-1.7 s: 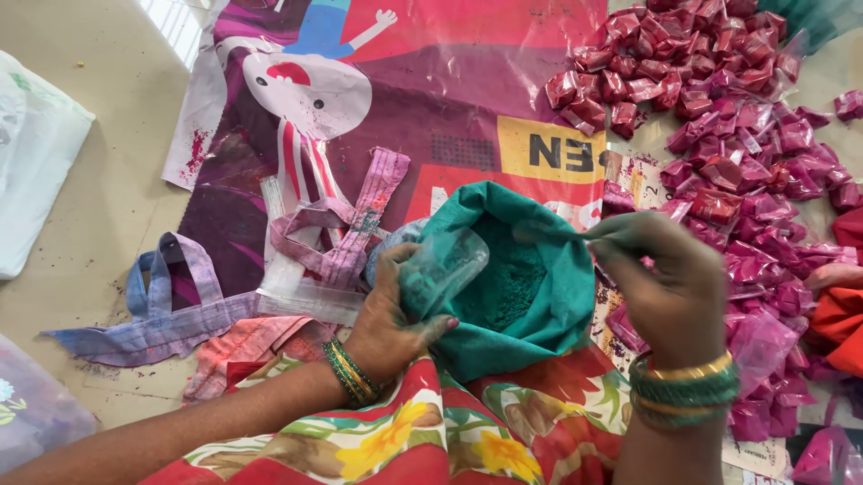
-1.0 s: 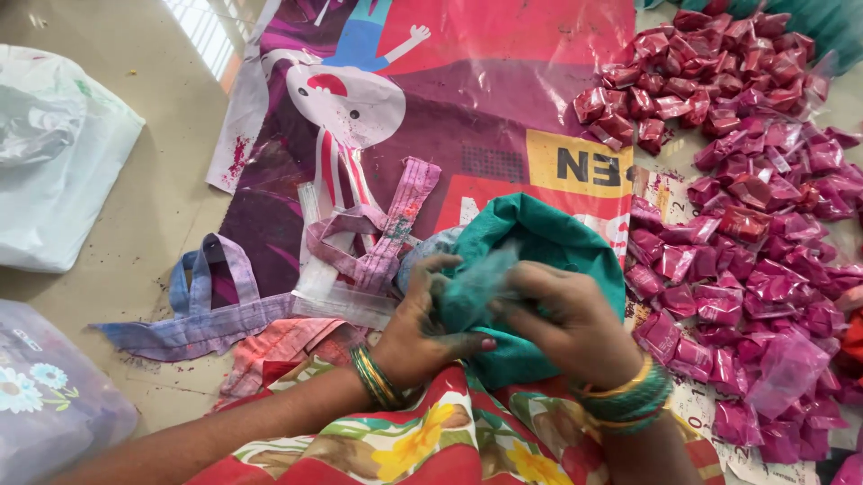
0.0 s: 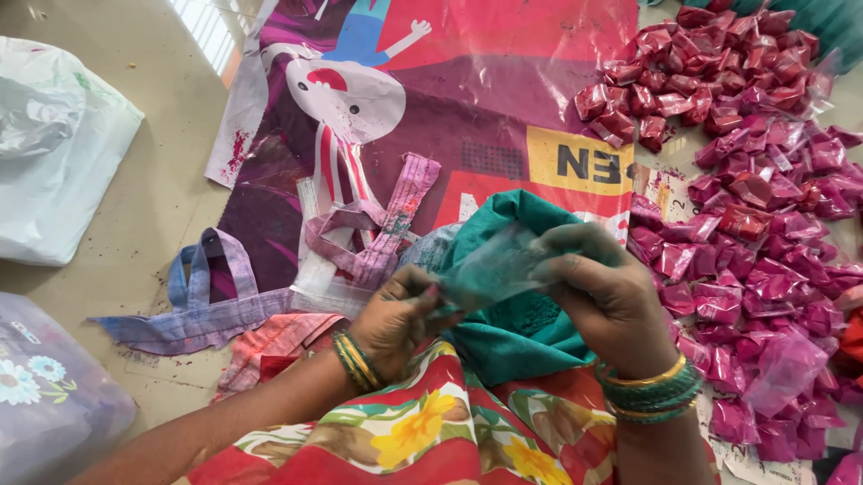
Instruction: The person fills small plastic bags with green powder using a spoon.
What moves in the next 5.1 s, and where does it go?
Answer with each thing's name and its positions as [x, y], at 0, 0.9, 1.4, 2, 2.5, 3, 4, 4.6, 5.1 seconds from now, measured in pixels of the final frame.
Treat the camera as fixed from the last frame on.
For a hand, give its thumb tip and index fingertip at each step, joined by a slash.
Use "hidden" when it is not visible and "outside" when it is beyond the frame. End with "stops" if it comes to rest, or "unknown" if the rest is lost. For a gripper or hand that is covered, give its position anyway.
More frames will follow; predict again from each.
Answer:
small clear plastic bag: [491, 269] [522, 255] [582, 78] outside stops
small clear plastic bag: hidden hidden hidden hidden hidden [350, 311] [356, 290] [353, 293] [431, 286]
right hand: [545, 292]/[536, 277] [570, 252]/[564, 242] [612, 36]/[610, 44] [534, 176]/[527, 175] [580, 226]/[576, 221] [579, 228]/[575, 223] [473, 280]/[470, 268] [469, 287]/[464, 273] [462, 281]/[462, 272]

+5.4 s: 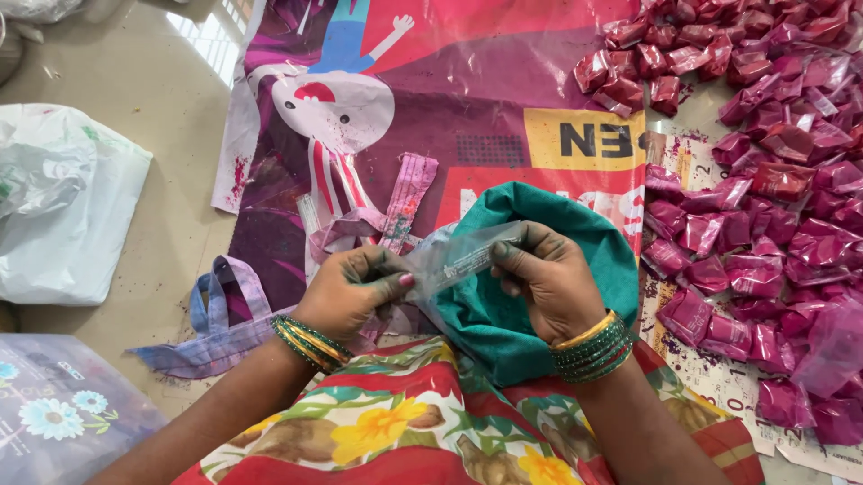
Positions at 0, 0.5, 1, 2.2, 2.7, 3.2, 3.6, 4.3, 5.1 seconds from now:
small clear plastic bag: [456, 263] [461, 261] [445, 270] [425, 285] [431, 309] [437, 308] [440, 326] [452, 330] [448, 323]
left hand: [409, 281]/[410, 280] [453, 299]/[438, 273] [452, 294]/[442, 284] [398, 282]/[397, 272] [418, 300]/[412, 290] [433, 314]/[433, 299] [454, 362]/[464, 262] [467, 373]/[442, 280] [461, 366]/[431, 275]
right hand: [501, 245]/[500, 244] [485, 261]/[505, 265] [446, 310]/[477, 298] [484, 341]/[478, 326] [458, 368]/[452, 353] [450, 353]/[434, 325] [480, 356]/[443, 348] [563, 267]/[584, 240] [529, 239]/[545, 240]

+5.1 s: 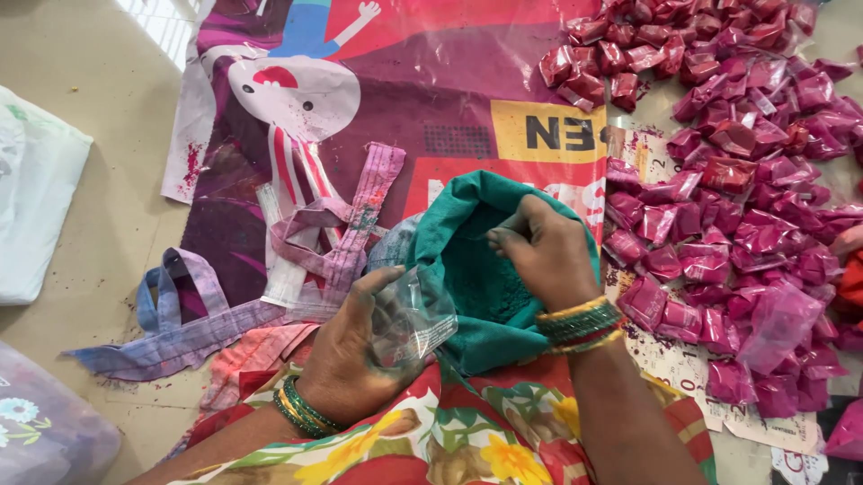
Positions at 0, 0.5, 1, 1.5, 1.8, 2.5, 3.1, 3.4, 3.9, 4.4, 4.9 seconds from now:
small clear plastic bag: [413, 318] [415, 321] [420, 309] [425, 301] [419, 301] [400, 301] [401, 306] [403, 305] [419, 303] [418, 302] [410, 304]
metal spoon: hidden [494, 243] [511, 242] [513, 244] [455, 280] [517, 233] [489, 248] [489, 255] [524, 235] [497, 255] [439, 303]
left hand: [426, 362]/[396, 269] [429, 362]/[399, 268] [428, 354]/[403, 261] [429, 348]/[407, 256] [435, 333]/[394, 250] [414, 331]/[377, 253] [416, 335]/[380, 259] [416, 335]/[379, 257] [422, 341]/[394, 258] [418, 340]/[393, 254] [425, 338]/[390, 256]
right hand: [497, 232]/[512, 233] [500, 229]/[515, 233] [550, 215]/[561, 217] [578, 207]/[592, 214] [501, 259]/[510, 260] [553, 222]/[562, 218] [492, 246]/[500, 243] [517, 236]/[528, 234] [578, 210]/[593, 212] [564, 224]/[581, 227] [481, 335]/[495, 333]

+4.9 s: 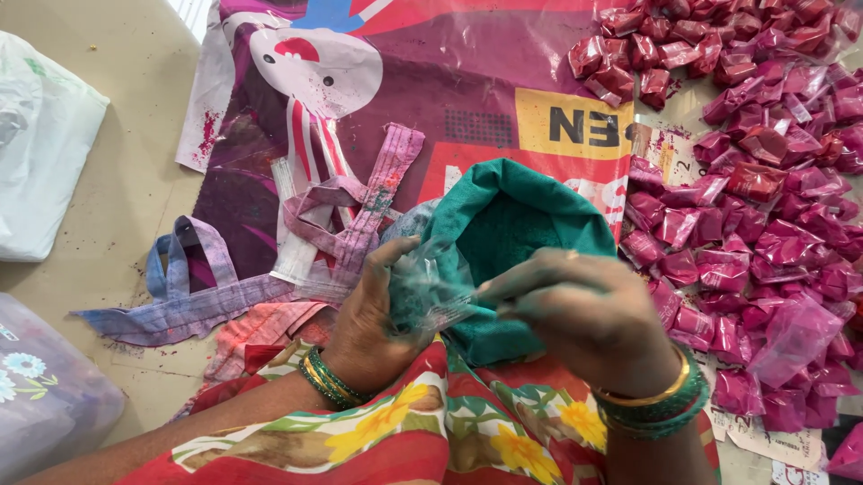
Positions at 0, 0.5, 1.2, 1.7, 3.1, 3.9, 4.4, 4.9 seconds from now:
metal spoon: [465, 291] [516, 222] [523, 251] [545, 234] [460, 303] [510, 244] [530, 257] [558, 230]
right hand: [506, 326]/[523, 325] [519, 231]/[524, 230] [539, 235]/[551, 232] [586, 211]/[599, 211] [491, 335]/[504, 327] [507, 253]/[512, 233] [559, 226]/[569, 222] [629, 200]/[644, 197]

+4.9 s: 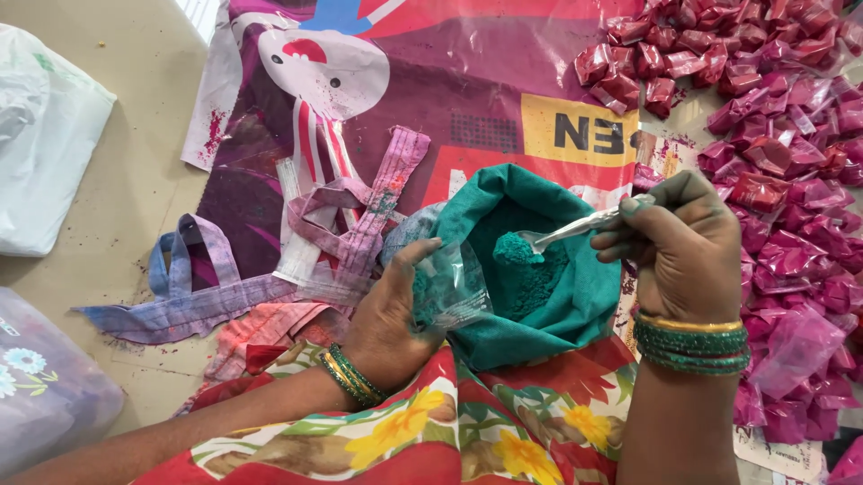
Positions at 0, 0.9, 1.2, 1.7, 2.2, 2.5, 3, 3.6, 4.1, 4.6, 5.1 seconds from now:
small clear plastic bag: [448, 287] [434, 290] [425, 290] [431, 292] [472, 276] [482, 272] [482, 259] [462, 274] [459, 287] [462, 262] [472, 274]
metal spoon: [564, 232] [521, 248] hidden hidden hidden hidden hidden hidden hidden hidden hidden
left hand: [449, 324]/[433, 241] [458, 323]/[421, 240] [449, 321]/[415, 240] [448, 324]/[420, 242] [400, 258]/[448, 274] [428, 290]/[439, 280] [421, 278]/[416, 272] [415, 289]/[419, 275] [425, 296]/[428, 288] [412, 288]/[413, 280] [424, 311]/[447, 273]
right hand: [634, 203]/[650, 200] [592, 283]/[608, 285] [562, 245]/[578, 237] [445, 346]/[448, 290] [532, 287]/[510, 277] [542, 282]/[526, 272] [518, 266]/[515, 254] [481, 316]/[474, 278] [479, 285]/[473, 280] [511, 274]/[502, 267] [525, 297]/[518, 301]

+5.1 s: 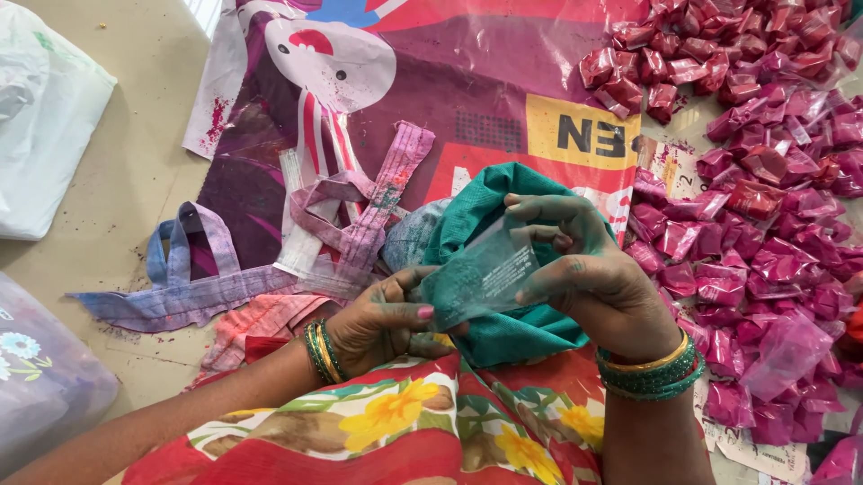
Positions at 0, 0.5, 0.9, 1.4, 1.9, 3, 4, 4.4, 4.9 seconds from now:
small clear plastic bag: [477, 275] [470, 286] [468, 274] [469, 274] [602, 77] hidden hidden hidden hidden
small clear plastic bag: hidden hidden hidden hidden hidden hidden [420, 277] [432, 309] [442, 283]
left hand: [427, 311]/[450, 274] [458, 343]/[458, 286] [459, 333]/[462, 278] [460, 320]/[454, 265] [447, 297]/[429, 244] [336, 302]/[345, 262] [425, 282]/[418, 278] [418, 284]/[423, 276] [422, 270]/[412, 267]
right hand: [531, 299]/[525, 303] [522, 291]/[511, 277] [504, 277]/[511, 274] [495, 304]/[493, 284] [631, 33]/[633, 50] [559, 200]/[551, 191] [457, 258]/[457, 261] [438, 296]/[451, 287] [459, 286]/[445, 252]

